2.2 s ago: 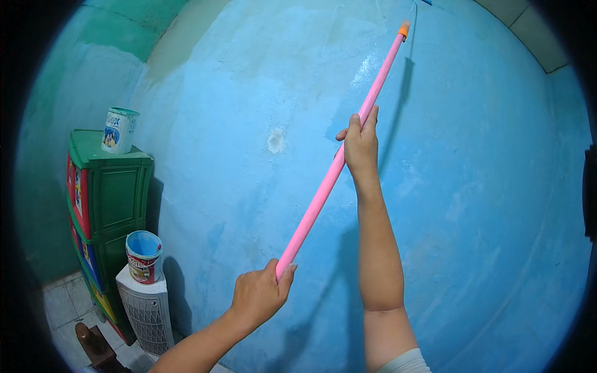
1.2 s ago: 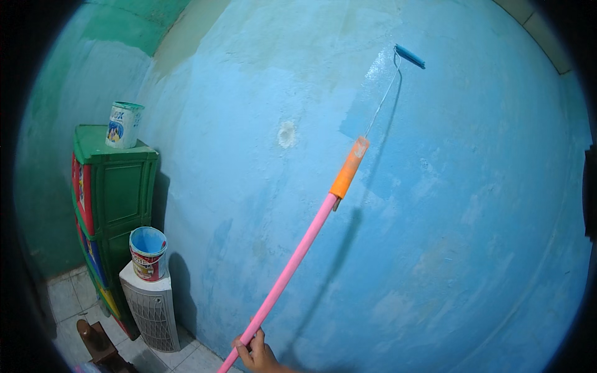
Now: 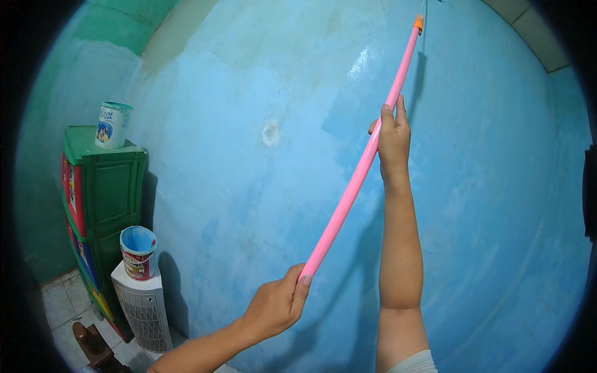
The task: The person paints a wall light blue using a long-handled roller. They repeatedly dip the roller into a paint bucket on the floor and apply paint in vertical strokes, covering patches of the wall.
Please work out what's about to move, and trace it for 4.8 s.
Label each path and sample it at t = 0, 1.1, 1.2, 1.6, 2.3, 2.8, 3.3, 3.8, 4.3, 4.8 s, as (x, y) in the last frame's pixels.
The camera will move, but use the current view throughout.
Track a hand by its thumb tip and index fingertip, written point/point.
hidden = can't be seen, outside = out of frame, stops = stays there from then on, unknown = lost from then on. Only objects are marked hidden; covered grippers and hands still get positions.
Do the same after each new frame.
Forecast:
paint roller with long pink pole: (407, 58) (302, 241) (289, 259) (287, 292) (298, 365) outside outside outside outside outside
left hand: (308, 283)/(304, 274) outside outside (252, 340)/(249, 333) (292, 363)/(297, 357) outside outside outside (189, 369)/(181, 370) (197, 372)/outside
right hand: (385, 108)/(397, 101) (247, 337)/(256, 325) (244, 345)/(251, 336) (259, 362)/(266, 356) outside outside unknown

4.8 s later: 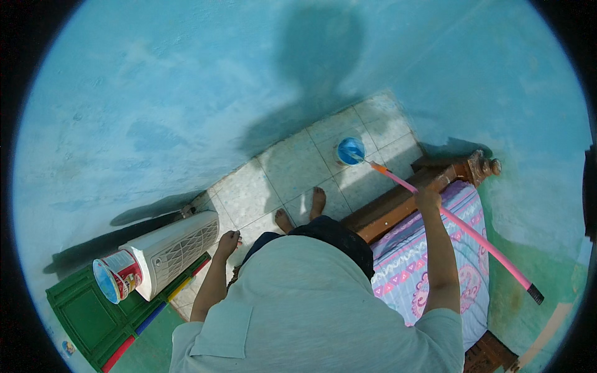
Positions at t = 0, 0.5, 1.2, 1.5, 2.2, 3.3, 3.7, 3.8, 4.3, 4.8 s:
paint roller with long pink pole: (403, 184) (409, 181) (404, 183) (409, 183) (416, 208) (421, 236) (467, 233) (498, 208) hidden hidden
left hand: (238, 231)/(239, 237) (243, 230)/(244, 235) (245, 227)/(246, 234) (243, 225)/(243, 231) (257, 197)/(256, 201) (409, 259)/(411, 250) (437, 264)/(450, 243) (458, 262)/(475, 231) unknown
right hand: (415, 193)/(421, 194) (428, 192)/(435, 191) (420, 193)/(425, 193) (427, 196)/(432, 196) (437, 234)/(443, 233) (373, 305)/(383, 297) (368, 306)/(392, 298) (360, 297)/(390, 291) (347, 265)/(373, 251) (316, 243)/(331, 220)

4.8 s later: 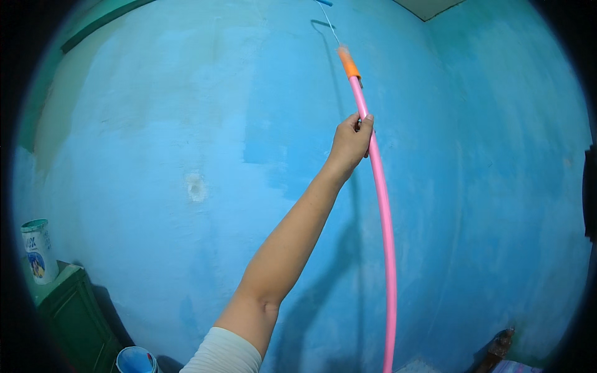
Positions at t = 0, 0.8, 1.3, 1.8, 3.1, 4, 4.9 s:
paint roller with long pink pole: (360, 99) (330, 13) outside outside outside (316, 51) (337, 18)
left hand: (374, 117)/(375, 126) (383, 124)/(361, 104) (338, 146)/(326, 129) (283, 208)/(285, 195) (269, 309)/(275, 303) (287, 324)/(292, 324) (274, 337)/(278, 339)
right hand: outside (387, 325)/(399, 295) (422, 160)/(421, 123) (397, 83)/(393, 66) (384, 78)/(384, 64) (375, 221)/(379, 197) (400, 126)/(399, 109)

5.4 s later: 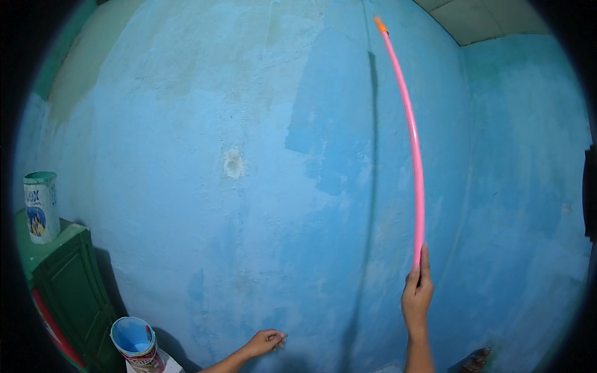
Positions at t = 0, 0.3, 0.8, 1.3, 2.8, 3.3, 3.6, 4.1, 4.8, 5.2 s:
paint roller with long pink pole: (398, 71) (405, 43) (404, 54) (402, 102) (387, 75) (380, 104) (395, 113) (402, 88) (404, 116) (416, 84)
left hand: (283, 334)/(285, 337) (277, 339)/(279, 342) (264, 348)/(265, 353) (274, 358)/(277, 359) (263, 370)/(267, 370) outside outside (258, 372)/outside outside outside
right hand: (417, 265)/(425, 244) (443, 172)/(445, 155) (442, 201)/(445, 182) (401, 312)/(411, 295) (393, 274)/(400, 256) (368, 322)/(380, 305) (371, 342)/(384, 329) (400, 281)/(411, 265) (390, 313)/(399, 299) (423, 247)/(429, 232)

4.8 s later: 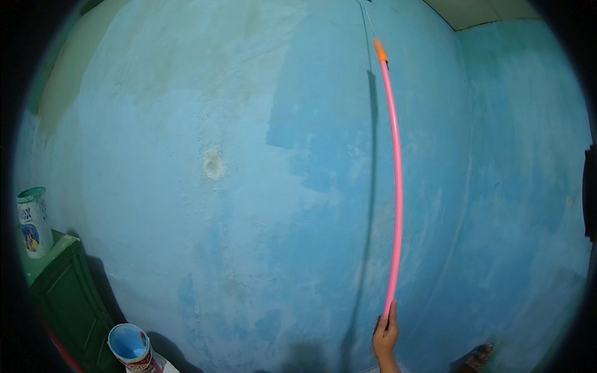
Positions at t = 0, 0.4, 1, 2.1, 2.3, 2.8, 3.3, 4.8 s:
paint roller with long pink pole: (392, 103) (402, 68) (412, 78) (417, 48) (417, 32) (415, 58) (405, 44) (418, 31)
right hand: (384, 315)/(394, 300) (418, 245)/(423, 228) (422, 269)/(428, 252) (444, 174)/(446, 159) (447, 133)/(447, 119) (437, 228)/(441, 210) (431, 190)/(434, 174) (448, 122)/(448, 112)

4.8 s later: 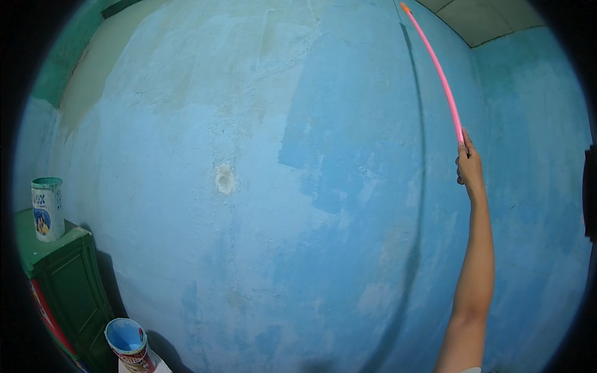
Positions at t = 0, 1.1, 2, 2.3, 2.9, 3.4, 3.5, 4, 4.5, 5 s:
paint roller with long pink pole: (429, 47) (442, 67) (451, 94) (452, 90) (447, 61) (456, 107) (454, 120) (453, 135) (444, 103) (399, 92)
right hand: (463, 142)/(463, 131) (474, 178)/(476, 166) (470, 243)/(475, 229) (471, 226)/(473, 214) (481, 154)/(481, 144) (477, 264)/(481, 250) (467, 287)/(473, 273) (450, 310)/(457, 297) (442, 267)/(445, 257) (379, 316)/(392, 298)

